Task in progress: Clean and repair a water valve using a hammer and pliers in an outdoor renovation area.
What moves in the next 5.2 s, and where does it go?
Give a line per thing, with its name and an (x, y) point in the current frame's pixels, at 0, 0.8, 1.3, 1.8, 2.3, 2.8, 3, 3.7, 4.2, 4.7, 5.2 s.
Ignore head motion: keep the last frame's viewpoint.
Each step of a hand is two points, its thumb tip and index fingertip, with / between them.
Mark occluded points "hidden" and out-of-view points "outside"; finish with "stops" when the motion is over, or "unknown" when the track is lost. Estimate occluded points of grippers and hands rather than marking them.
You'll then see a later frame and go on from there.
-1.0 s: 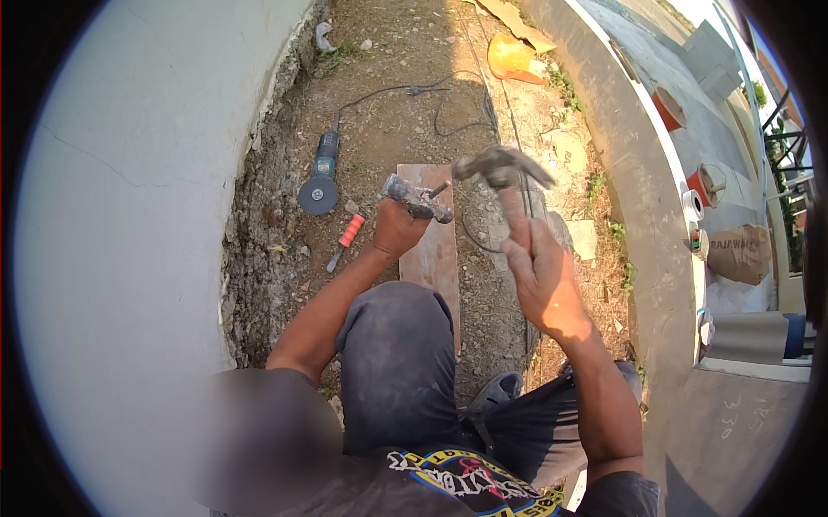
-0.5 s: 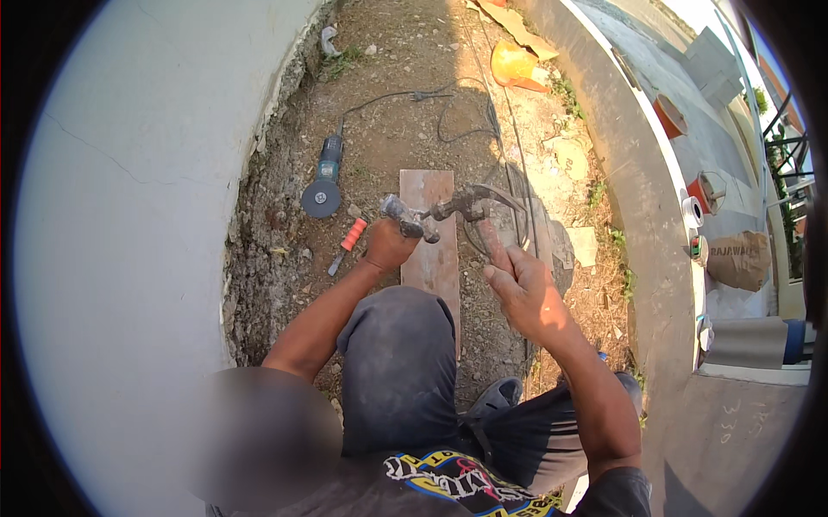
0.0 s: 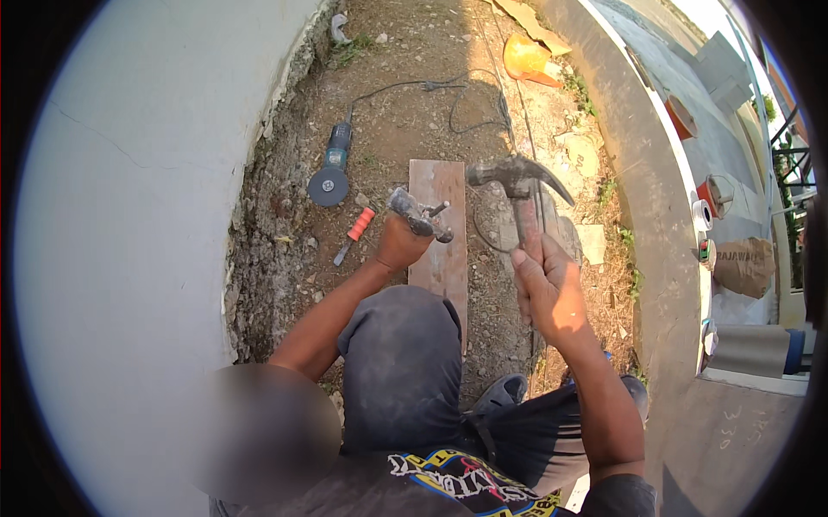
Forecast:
claw hammer with reddish wooden handle: (527, 217) (617, 206) (705, 223) (536, 216) (530, 226) (526, 224) (798, 242) (520, 236) (537, 228) (566, 207) (595, 194)
ball-peen hammer with black and orange handle: (414, 222) (429, 207) (433, 212) (441, 208) (439, 215) (440, 225) (437, 212) (435, 219) (435, 226) (429, 225) (436, 229)
left hand: (438, 225)/(434, 217) (442, 220)/(430, 221) (440, 225)/(434, 219) (444, 219)/(437, 213) (447, 216)/(442, 209) (445, 244)/(440, 233) (446, 229)/(441, 222) (441, 231)/(436, 223) (442, 230)/(438, 225) (433, 237)/(432, 228) (433, 241)/(431, 230)
right hand: (528, 243)/(531, 251) (564, 234)/(561, 228) (631, 224)/(626, 230) (588, 243)/(585, 239) (569, 226)/(570, 242) (544, 257)/(551, 266) unknown

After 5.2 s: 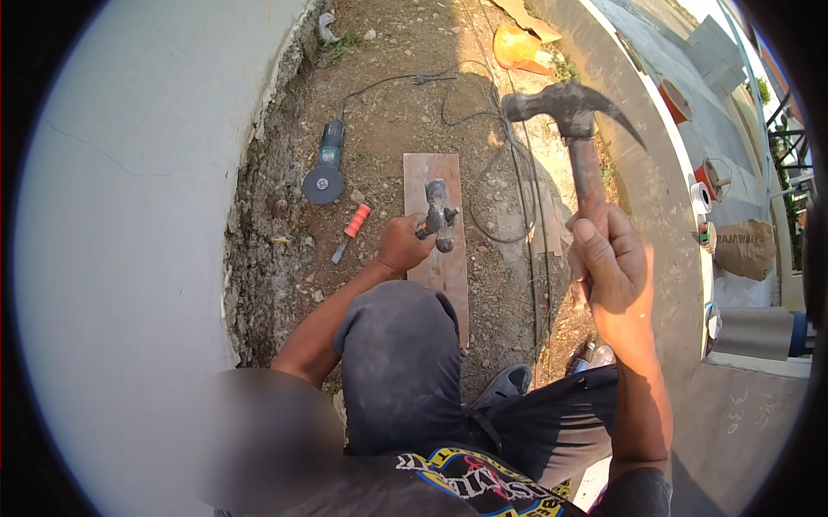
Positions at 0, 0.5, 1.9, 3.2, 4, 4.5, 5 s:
claw hammer with reddish wooden handle: (587, 178) (595, 185) (577, 222) (591, 192) hidden hidden hidden
ball-peen hammer with black and orange handle: (432, 222) (429, 212) (430, 208) (444, 185) hidden hidden hidden
left hand: (429, 235)/(427, 224) (433, 238)/(428, 228) (441, 222)/(466, 219) (491, 141)/(488, 150) unknown
right hand: (590, 213)/(582, 221) (572, 225)/(571, 239) (565, 259)/(565, 267) (582, 222)/(583, 226) unknown

